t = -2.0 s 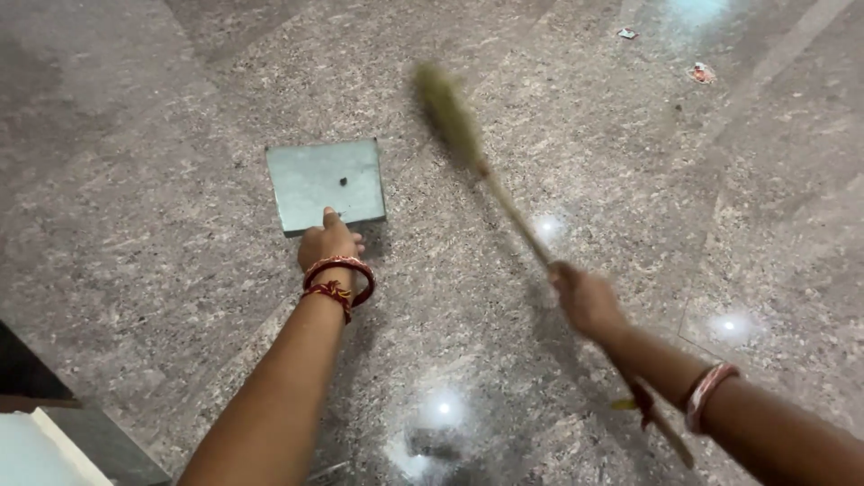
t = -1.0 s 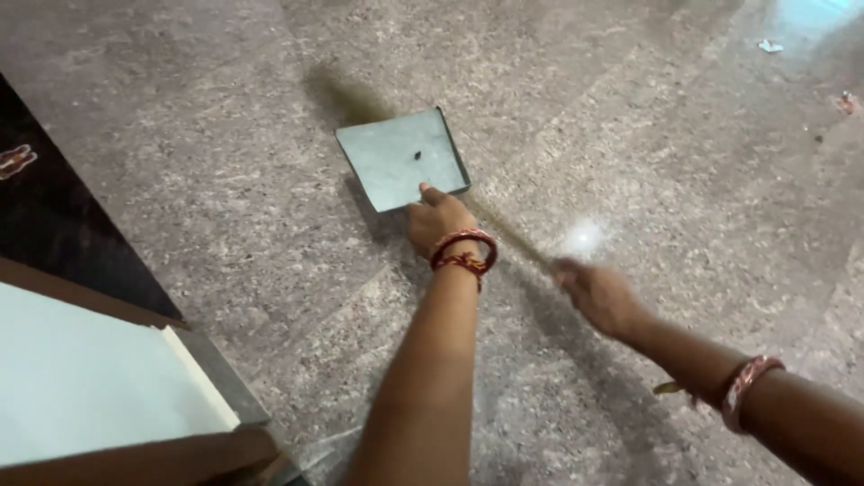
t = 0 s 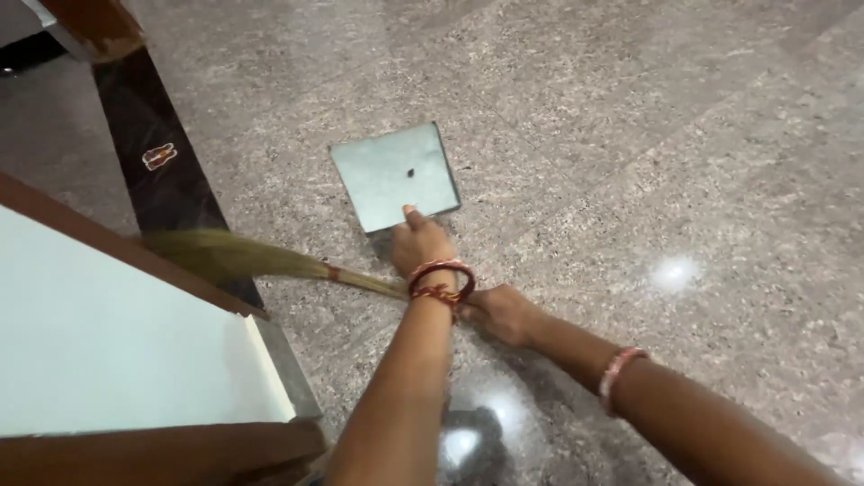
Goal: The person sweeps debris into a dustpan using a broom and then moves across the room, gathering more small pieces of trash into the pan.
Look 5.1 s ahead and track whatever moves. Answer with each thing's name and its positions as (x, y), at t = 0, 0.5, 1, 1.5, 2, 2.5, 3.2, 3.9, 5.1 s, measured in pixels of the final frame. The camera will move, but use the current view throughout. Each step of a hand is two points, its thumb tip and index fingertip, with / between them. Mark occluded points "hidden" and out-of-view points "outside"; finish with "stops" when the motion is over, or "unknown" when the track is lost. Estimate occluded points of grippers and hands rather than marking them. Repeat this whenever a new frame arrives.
pale green dustpan: (396, 178) (404, 187) (476, 187) (548, 199) (607, 203) (658, 193) (750, 202) (671, 125) (518, 114)
grass broom: (375, 285) (597, 186) (606, 221) (692, 212) (851, 218) (784, 230) outside (808, 212) (626, 145)
left hand: (406, 207)/(434, 232) (404, 213)/(431, 237) (463, 209)/(487, 237) (530, 222)/(547, 252) (582, 228)/(596, 258) (627, 205)/(638, 253) (712, 203)/(713, 252) (644, 120)/(633, 176) (512, 125)/(527, 166)
right hand: (462, 302)/(463, 306) (612, 218)/(609, 220) (655, 260)/(644, 257) (715, 266)/(705, 261) (847, 257)/(840, 257) (808, 289)/(794, 281) outside (820, 257)/(817, 250) (668, 183)/(668, 183)

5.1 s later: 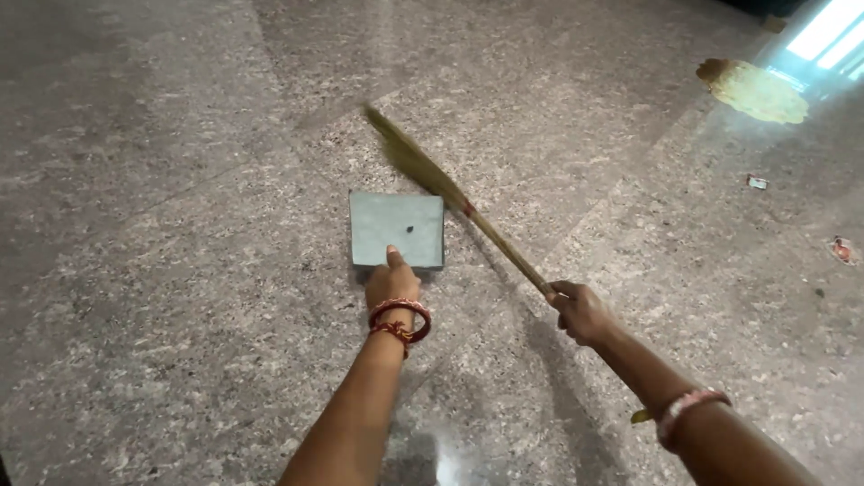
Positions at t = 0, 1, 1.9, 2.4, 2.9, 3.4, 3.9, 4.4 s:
pale green dustpan: (397, 231) (348, 209) (281, 240) (280, 235) (247, 248) (235, 244) (186, 242) (129, 257)
grass broom: (508, 252) (461, 223) (392, 249) (435, 228) (440, 222) (415, 232) (278, 381) (132, 431)
left hand: (390, 244)/(412, 282) (329, 214)/(350, 247) (259, 251)/(290, 279) (255, 247)/(285, 272) (226, 261)/(259, 285) (214, 261)/(248, 284) (166, 261)/(220, 281) (104, 282)/(158, 294)
right hand: (549, 294)/(550, 288) (490, 259)/(487, 256) (430, 277)/(429, 271) (457, 268)/(457, 264) (457, 260)/(456, 255) (437, 268)/(437, 267) (360, 371)/(354, 380) (226, 420)/(212, 412)

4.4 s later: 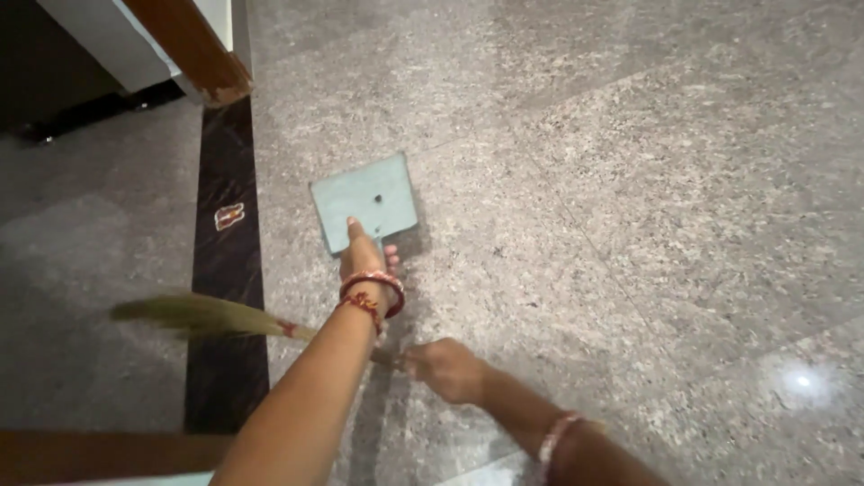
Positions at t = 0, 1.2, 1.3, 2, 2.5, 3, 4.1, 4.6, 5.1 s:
pale green dustpan: (365, 204) (430, 200) (457, 201) (546, 211) (548, 206) (545, 203) (533, 197) (528, 197) (522, 195)
grass broom: (337, 344) (573, 226) (650, 227) (666, 248) (802, 253) (821, 280) (627, 268) (651, 243) (713, 242)
left hand: (345, 220)/(375, 240) (408, 215)/(431, 237) (433, 215)/(456, 239) (521, 216)/(541, 259) (523, 209)/(537, 247) (520, 207)/(535, 247) (510, 198)/(524, 234) (507, 199)/(521, 237) (501, 197)/(515, 236)
right hand: (401, 366)/(391, 353) (597, 274)/(597, 272) (666, 273)/(660, 270) (701, 307)/(693, 297) (788, 330)/(794, 317) (822, 322)/(810, 321) (682, 325)/(670, 312) (672, 307)/(667, 292) (720, 297)/(725, 289)

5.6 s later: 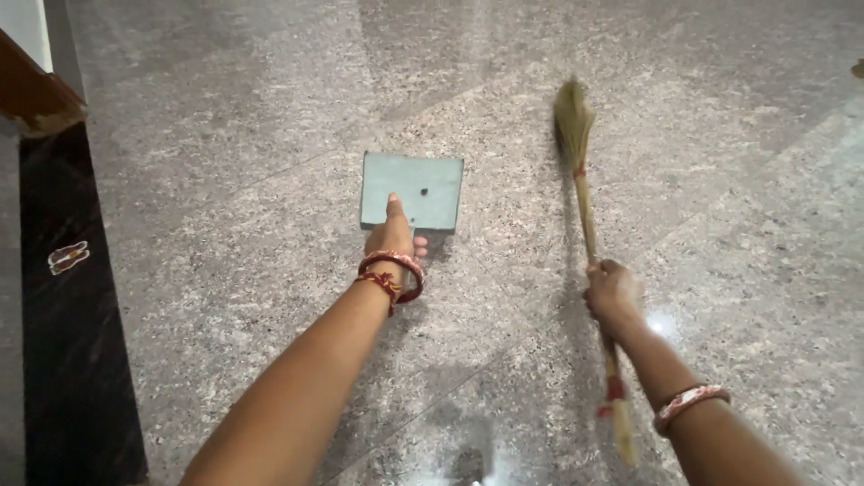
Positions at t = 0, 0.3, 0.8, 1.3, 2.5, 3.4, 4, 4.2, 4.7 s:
pale green dustpan: (410, 193) (407, 148) (369, 171) (362, 178) (406, 187) (533, 185) (554, 187) (549, 189) (519, 196)
grass broom: (589, 229) (488, 244) (486, 243) (480, 222) (558, 160) (676, 171) (696, 186) (685, 172) (676, 172)
left hand: (389, 196)/(408, 227) (382, 147)/(414, 183) (349, 173)/(387, 211) (362, 192)/(386, 222) (406, 225)/(412, 228) (524, 209)/(534, 229) (542, 205)/(554, 230) (537, 204)/(552, 236) (514, 208)/(520, 237)
right hand: (592, 268)/(592, 268) (528, 288)/(522, 283) (524, 292)/(522, 274) (524, 259)/(523, 250) (570, 191)/(562, 197) (669, 205)/(664, 208) (696, 223)/(693, 231) (688, 213)/(689, 219) (680, 211)/(679, 216)

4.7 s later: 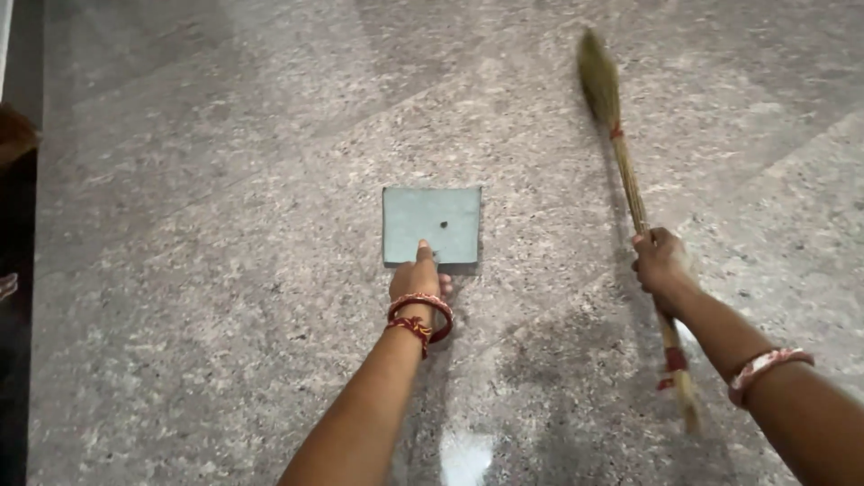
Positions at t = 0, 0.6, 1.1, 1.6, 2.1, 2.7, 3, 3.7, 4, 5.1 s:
pale green dustpan: (431, 227) (403, 229) (395, 224) (390, 220) (396, 212) (403, 208) (403, 212) (390, 210) (395, 204) (403, 207)
grass broom: (632, 192) (652, 185) (574, 205) (540, 205) (528, 213) (505, 213) (602, 179) (619, 171) (527, 209) (522, 205)
left hand: (421, 242)/(435, 270) (395, 245)/(411, 273) (381, 243)/(400, 269) (374, 237)/(398, 264) (380, 227)/(406, 256) (383, 221)/(408, 254) (382, 225)/(408, 256) (369, 223)/(396, 254) (375, 217)/(402, 249) (382, 221)/(409, 251)
right hand: (632, 238)/(636, 242) (646, 220)/(643, 229) (604, 238)/(594, 246) (574, 241)/(567, 242) (568, 254)/(567, 246) (547, 245)/(540, 245) (606, 216)/(604, 217) (616, 214)/(619, 211) (565, 244)/(560, 241) (566, 245)/(558, 240)

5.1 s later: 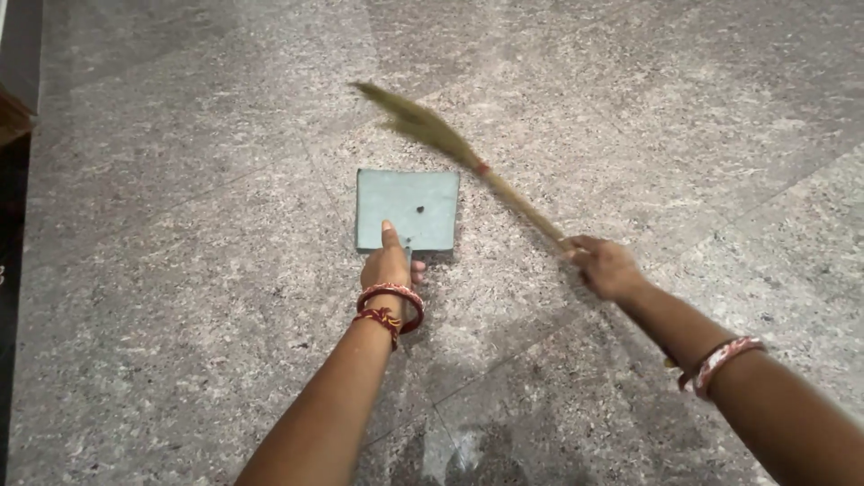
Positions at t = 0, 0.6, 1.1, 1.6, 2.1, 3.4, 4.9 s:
pale green dustpan: (408, 211) (413, 209) (410, 200) (386, 146) (373, 150) (348, 155) (427, 136)
grass broom: (529, 212) (536, 212) (536, 189) (548, 189) (550, 179) (463, 164) (543, 129)
left hand: (386, 225)/(412, 255) (388, 219)/(414, 250) (382, 209)/(411, 243) (354, 140)/(380, 182) (355, 147)/(383, 200) (357, 196)/(361, 202) (417, 178)/(426, 182)
right hand: (573, 255)/(565, 249) (583, 254)/(579, 247) (565, 244)/(563, 234) (565, 237)/(568, 233) (563, 228)/(565, 226) (486, 206)/(492, 195) (560, 161)/(553, 164)

